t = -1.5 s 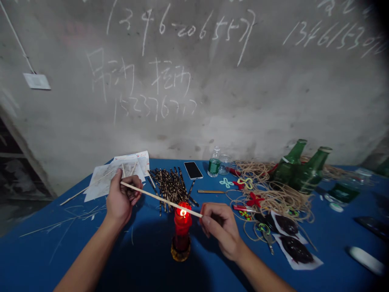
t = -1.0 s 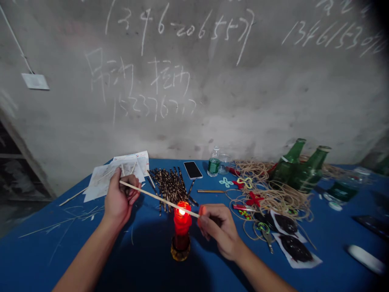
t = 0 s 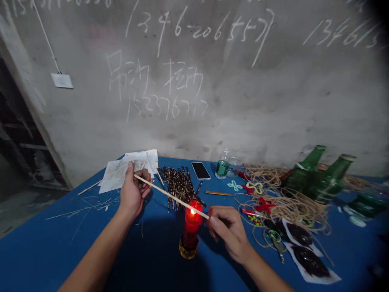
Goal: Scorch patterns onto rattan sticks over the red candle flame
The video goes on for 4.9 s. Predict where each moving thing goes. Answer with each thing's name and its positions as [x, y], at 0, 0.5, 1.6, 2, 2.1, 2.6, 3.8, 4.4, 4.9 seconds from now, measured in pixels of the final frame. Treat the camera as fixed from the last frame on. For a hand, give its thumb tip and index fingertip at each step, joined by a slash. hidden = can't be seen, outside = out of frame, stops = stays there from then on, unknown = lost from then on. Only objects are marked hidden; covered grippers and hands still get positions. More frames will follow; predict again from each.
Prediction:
thin pale rattan stick: [172, 197] [173, 196] [174, 196] [177, 195] [179, 195] [192, 192] [191, 202] stops
left hand: [135, 160]/[144, 185] [136, 161]/[146, 183] [141, 162]/[150, 183] [143, 161]/[151, 185] [146, 162]/[152, 186] [160, 176]/[161, 193] [164, 198]/[165, 201] [164, 201]/[164, 204] [165, 200]/[163, 206]
right hand: [210, 216]/[215, 238] [209, 214]/[214, 240] [210, 214]/[215, 242] [214, 212]/[220, 242] [217, 210]/[219, 241] [232, 195]/[224, 225] [232, 196]/[229, 220] stops

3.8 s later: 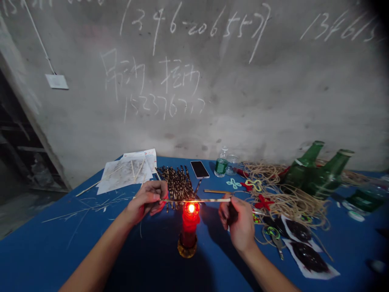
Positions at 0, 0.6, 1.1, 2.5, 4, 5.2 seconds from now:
thin pale rattan stick: [188, 201] [188, 202] [187, 203] [173, 202] [180, 195] [170, 193]
left hand: [160, 198]/[161, 201] [160, 201]/[160, 204] [160, 200]/[160, 206] [164, 199]/[161, 204] [168, 177]/[167, 185] [143, 166]/[145, 167]
right hand: [229, 194]/[227, 219] [231, 195]/[228, 221] [230, 193]/[228, 221] [221, 202]/[219, 230] [214, 218]/[224, 246] [203, 217]/[211, 246]

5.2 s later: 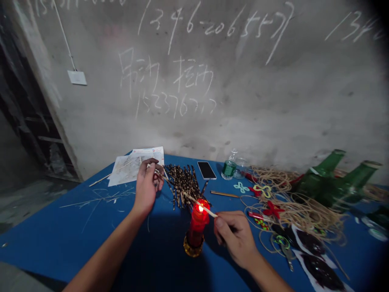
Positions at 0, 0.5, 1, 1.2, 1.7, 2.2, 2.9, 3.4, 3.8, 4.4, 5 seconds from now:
thin pale rattan stick: [181, 191] [181, 191] [179, 190] [179, 188] [178, 187] [177, 188] [178, 187] [180, 187] [181, 189] [183, 189] [189, 188]
left hand: [156, 162]/[157, 163] [155, 161]/[156, 162] [154, 162]/[154, 159] [154, 162]/[153, 159] [154, 162]/[153, 159] [153, 163]/[153, 155] [157, 163]/[155, 153] [159, 163]/[158, 153] [161, 162]/[160, 154] [163, 162]/[163, 155] [166, 163]/[167, 158]
right hand: [214, 217]/[221, 247] [217, 216]/[219, 246] [213, 213]/[216, 244] [213, 214]/[214, 239] [214, 213]/[213, 212] [212, 213]/[210, 213] [213, 214]/[212, 216] [216, 216]/[215, 217] [217, 216]/[217, 212] [216, 217]/[214, 210] [223, 213]/[216, 210]

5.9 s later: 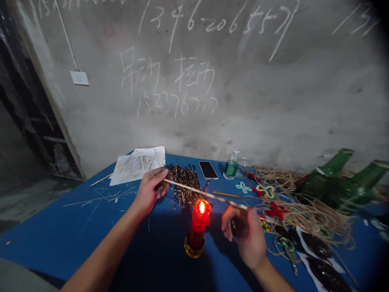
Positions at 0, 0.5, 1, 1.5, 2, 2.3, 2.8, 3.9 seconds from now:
thin pale rattan stick: [204, 193] [198, 194] [198, 192] [206, 201] [225, 201] [228, 205] [217, 203] [219, 205]
left hand: [169, 170]/[170, 181] [169, 184]/[176, 193] [164, 188]/[167, 194] [161, 196]/[173, 204] [173, 203]/[185, 203] [178, 206]/[190, 206] [175, 192]/[178, 188] [185, 209]/[184, 202]
right hand: [250, 207]/[222, 232] [242, 192]/[229, 214] [246, 191]/[235, 208] [257, 191]/[249, 216] [247, 195]/[237, 211] [225, 206]/[217, 205] [229, 203]/[223, 203] [231, 203]/[224, 203]

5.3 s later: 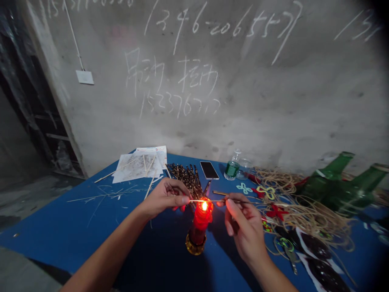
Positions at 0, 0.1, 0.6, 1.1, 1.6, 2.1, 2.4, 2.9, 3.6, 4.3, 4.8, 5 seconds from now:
thin pale rattan stick: [223, 202] [223, 203] [228, 205] [229, 205] [229, 205] [229, 205] [230, 205] [239, 204] [247, 204] [245, 203] stops
left hand: [190, 202]/[189, 200] [190, 203]/[188, 200] [191, 208]/[188, 202] [192, 208]/[189, 202] [191, 210]/[190, 203] [191, 210]/[191, 203] [191, 209]/[190, 204] [188, 200]/[187, 197] [184, 189]/[182, 189] stops
right hand: [229, 201]/[226, 199] [230, 202]/[226, 200] [229, 202]/[225, 202] [227, 202]/[222, 202] [227, 202]/[222, 202] [228, 203]/[223, 203] [230, 202]/[225, 203] [235, 199]/[229, 201] [239, 199]/[234, 201] [240, 197]/[235, 198] [237, 197]/[232, 199] [235, 198]/[229, 200]

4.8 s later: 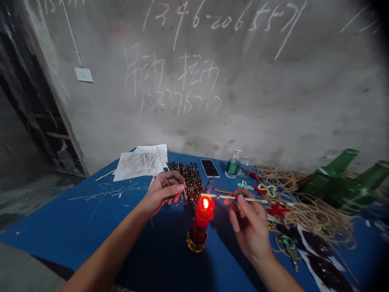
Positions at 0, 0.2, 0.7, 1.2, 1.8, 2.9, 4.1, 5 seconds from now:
thin pale rattan stick: [246, 200] [244, 200] [248, 204] [249, 204] [250, 204] [246, 200] [237, 203] [237, 204]
right hand: [239, 194]/[233, 197] [237, 196]/[231, 198] [238, 199]/[231, 206] [239, 199]/[233, 203] [241, 199]/[235, 204] [233, 195]/[225, 201] [228, 198]/[219, 202] [224, 199]/[218, 208]

